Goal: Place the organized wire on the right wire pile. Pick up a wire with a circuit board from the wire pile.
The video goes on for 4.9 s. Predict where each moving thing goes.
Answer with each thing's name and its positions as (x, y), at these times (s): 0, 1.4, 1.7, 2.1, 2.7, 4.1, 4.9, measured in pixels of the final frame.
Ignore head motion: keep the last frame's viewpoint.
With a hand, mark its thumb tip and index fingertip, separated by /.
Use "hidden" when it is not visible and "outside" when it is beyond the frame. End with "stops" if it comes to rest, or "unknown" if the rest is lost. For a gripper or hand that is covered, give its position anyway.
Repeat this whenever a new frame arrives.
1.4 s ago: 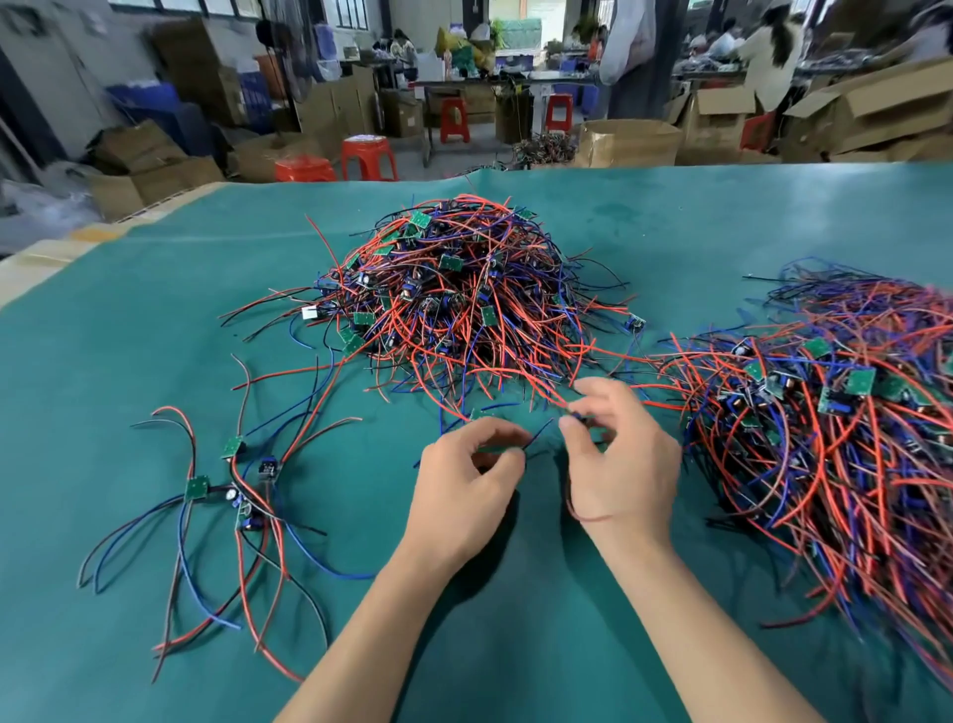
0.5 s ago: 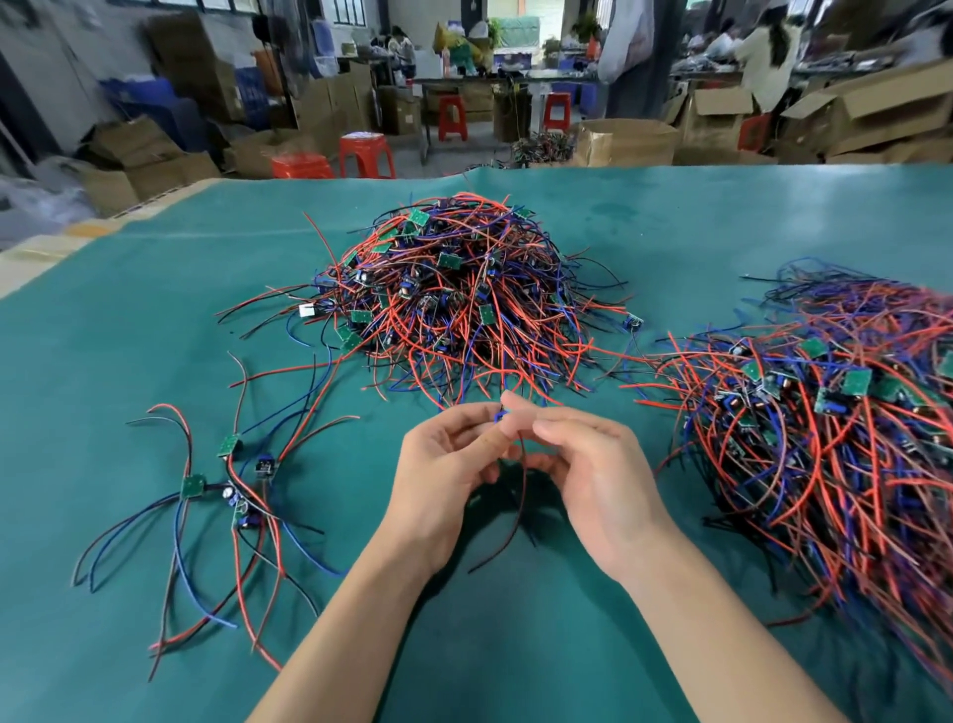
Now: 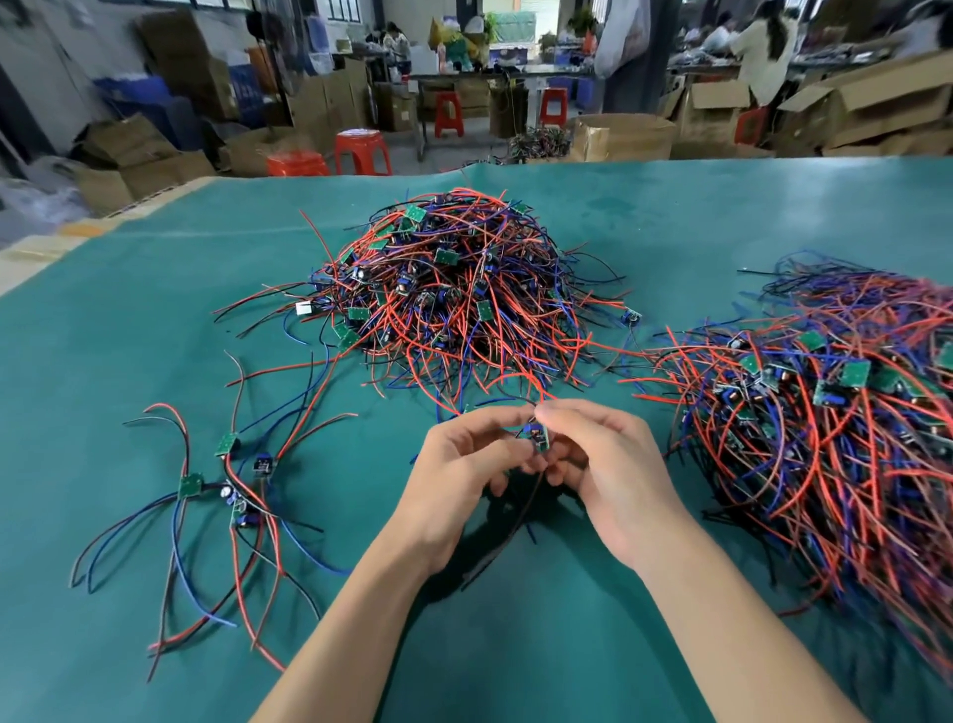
circuit board with colored wires: (535, 435) (558, 421) (536, 436) (525, 425) (799, 384) hidden hidden
left hand: (528, 450)/(543, 421) (529, 434)/(539, 435) (545, 440)/(543, 458) (533, 436)/(531, 443) (532, 452)/(531, 428) (520, 429)/(518, 418) (523, 448)/(536, 424)
right hand: (533, 415)/(525, 417) (565, 408)/(564, 412) (545, 420)/(544, 431) (643, 373)/(641, 387) (782, 319)/(801, 332) (518, 552)/(538, 550) (541, 440)/(534, 431)

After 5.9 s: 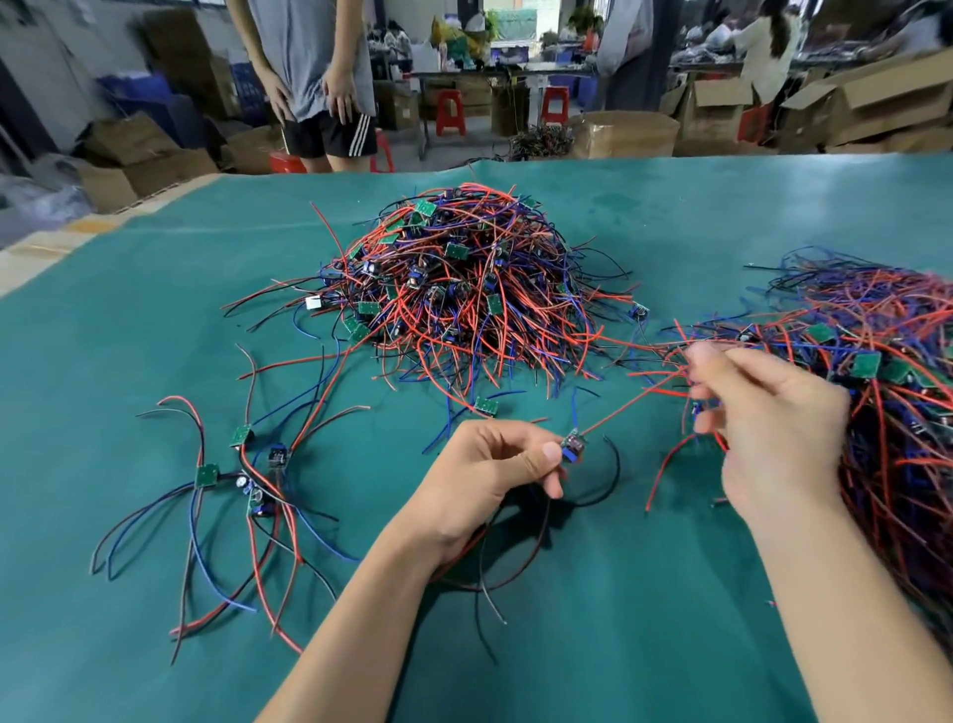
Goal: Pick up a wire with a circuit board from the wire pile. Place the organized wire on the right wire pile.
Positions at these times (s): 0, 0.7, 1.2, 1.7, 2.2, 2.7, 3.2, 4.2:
circuit board with colored wires: (572, 446) (566, 438) (552, 424) (586, 394) (620, 228) (228, 482) stops
circuit board with colored wires: (487, 405) (487, 405) (487, 405) (487, 405) (487, 405) (463, 405) (557, 373) (542, 420)
left hand: (561, 447)/(558, 481) (555, 441)/(556, 473) (540, 432)/(554, 446) (555, 432)/(564, 464) (552, 445)/(565, 461) (520, 431)/(528, 469) (517, 431)/(525, 450) (554, 433)/(556, 428)
right hand: (699, 349)/(697, 358) (563, 414)/(569, 430) (759, 348)/(761, 349) (567, 408)/(563, 408) (590, 241)/(592, 256) (450, 405)/(459, 390) (553, 385)/(555, 381) (542, 424)/(556, 415)

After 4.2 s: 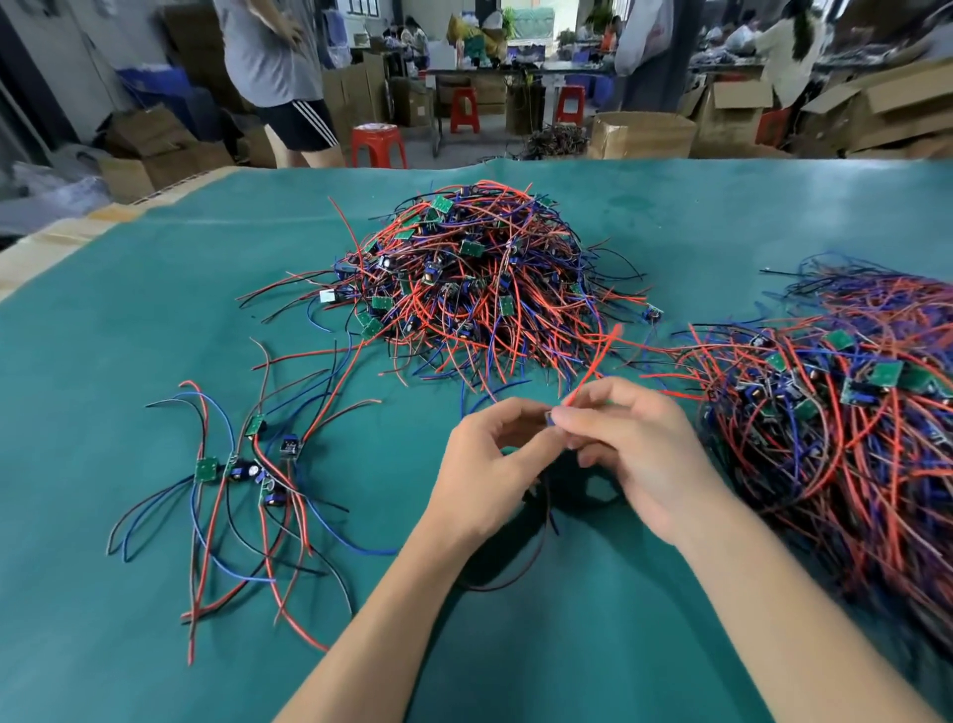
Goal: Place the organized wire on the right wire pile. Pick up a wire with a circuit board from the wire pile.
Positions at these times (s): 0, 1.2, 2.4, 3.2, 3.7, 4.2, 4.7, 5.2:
circuit board with colored wires: (554, 417) (527, 404) hidden hidden hidden hidden hidden hidden
circuit board with colored wires: hidden hidden (507, 306) (614, 380) (574, 422) (549, 410) (551, 433) (541, 419)
left hand: (565, 432)/(568, 427) (535, 412)/(540, 417) (535, 439)/(549, 431) (527, 423)/(527, 373) (536, 400)/(553, 399) (555, 413)/(550, 432) (554, 440)/(540, 456) (552, 431)/(550, 418)
right hand: (553, 422)/(568, 413) (793, 343)/(757, 357) (499, 316)/(512, 301) (617, 372)/(590, 371) (567, 420)/(558, 408) (553, 404)/(545, 405) (700, 349)/(692, 359) (538, 404)/(543, 410)

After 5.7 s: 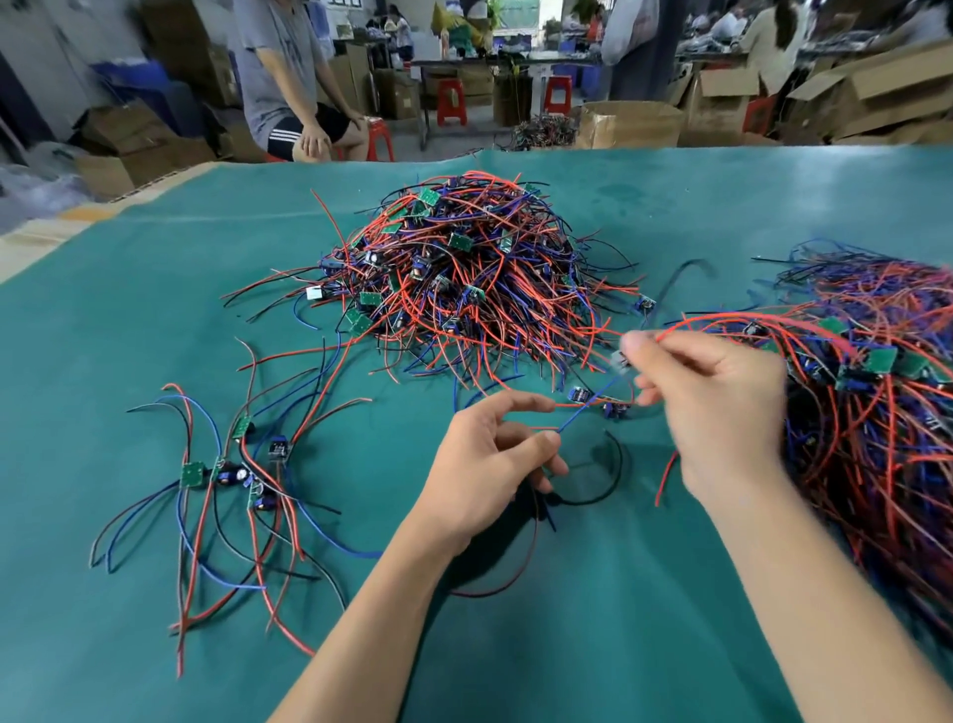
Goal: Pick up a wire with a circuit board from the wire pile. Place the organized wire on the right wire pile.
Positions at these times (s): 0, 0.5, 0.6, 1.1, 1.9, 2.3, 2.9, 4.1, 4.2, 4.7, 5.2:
circuit board with colored wires: (614, 410) (614, 410) (614, 410) (595, 373) (513, 396) (538, 414) (557, 411) (550, 414) (551, 411) (560, 408) (669, 347)
circuit board with colored wires: (581, 395) (581, 395) (581, 395) (559, 359) (570, 452) stops
left hand: (552, 435)/(554, 411) (530, 438)/(545, 419) (526, 439)/(543, 416) (528, 431)/(543, 413) (492, 393)/(501, 404) (525, 400)/(527, 419) (552, 424)/(541, 421) (551, 425)/(532, 414) (546, 422)/(534, 417) (540, 416)/(541, 432) (554, 420)/(560, 431)
right hand: (632, 333)/(632, 339) (763, 332)/(832, 290) (675, 355)/(686, 318) (580, 383)/(590, 363) (585, 420)/(573, 393) (547, 410)/(544, 397) (574, 379)/(576, 382) (539, 406)/(545, 416) (545, 398)/(552, 407) (557, 394)/(560, 404) (672, 326)/(675, 345)

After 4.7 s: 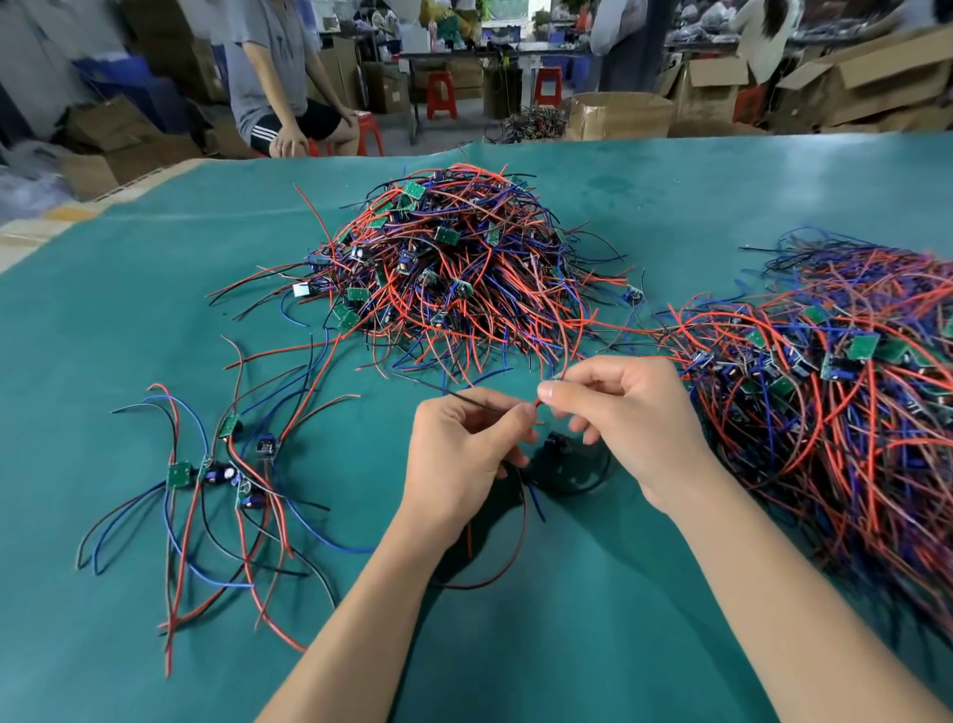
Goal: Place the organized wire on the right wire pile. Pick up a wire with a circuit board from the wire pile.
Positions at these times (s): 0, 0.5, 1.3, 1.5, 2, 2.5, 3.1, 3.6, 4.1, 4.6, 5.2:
circuit board with colored wires: (546, 400) (654, 336) hidden hidden hidden hidden hidden hidden hidden hidden hidden
circuit board with colored wires: (555, 446) (555, 446) (555, 446) (554, 428) (527, 427) (526, 413) hidden hidden hidden hidden hidden
circuit board with colored wires: hidden hidden hidden hidden hidden hidden hidden (459, 286) (538, 332) (536, 407) (544, 412)
left hand: (528, 408)/(528, 424) (541, 412)/(548, 423) (512, 408)/(520, 400) (517, 408)/(526, 402) (533, 402)/(535, 409) (527, 395)/(524, 406) (509, 401)/(505, 405) (506, 402)/(506, 406) (504, 390)/(514, 379) (526, 398)/(549, 384) (533, 415)/(542, 403)
right hand: (544, 386)/(547, 396) (657, 316)/(659, 335) (565, 450)/(559, 431) (557, 444)/(559, 436) (554, 436)/(548, 392) (687, 338)/(691, 322) (748, 210)/(734, 216) (450, 290)/(460, 274) (529, 336)/(529, 327) (538, 399)/(529, 403) (542, 401)/(544, 418)

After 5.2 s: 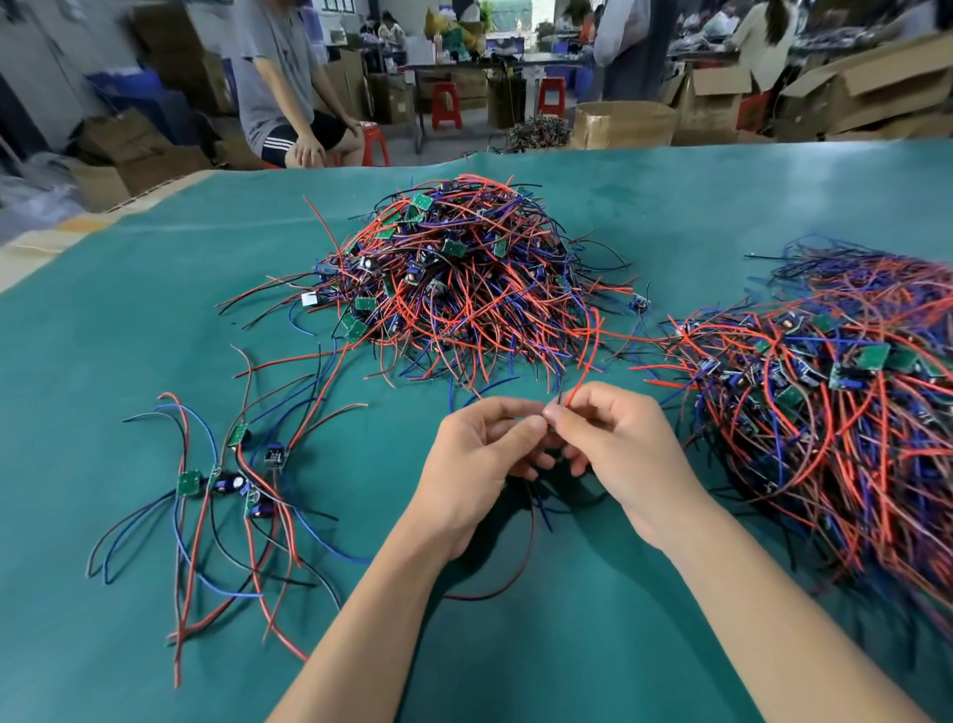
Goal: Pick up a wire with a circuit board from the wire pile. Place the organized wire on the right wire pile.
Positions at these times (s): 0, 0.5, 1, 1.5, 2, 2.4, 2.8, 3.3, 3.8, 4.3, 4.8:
circuit board with colored wires: (551, 422) (551, 430) (526, 407) (686, 339) hidden hidden hidden hidden hidden hidden hidden
circuit board with colored wires: hidden hidden hidden hidden hidden (429, 342) (479, 330) (597, 363) (517, 405) (523, 410) (555, 423)
left hand: (540, 425)/(549, 412) (544, 427)/(551, 427) (531, 421)/(533, 406) (542, 439)/(541, 424) (539, 439)/(541, 430) (528, 448)/(543, 438) (530, 439)/(540, 428) (539, 413)/(556, 413) (535, 407)/(547, 417) (535, 432)/(543, 422) (548, 420)/(554, 440)
right hand: (549, 410)/(551, 427) (656, 358)/(660, 372) (592, 363)/(599, 357) (676, 331)/(667, 318) (692, 262)/(687, 240) (437, 350)/(431, 330) (481, 326)/(478, 318) (605, 371)/(607, 365) (548, 423)/(524, 396) (545, 408)/(535, 410) (559, 400)/(554, 411)

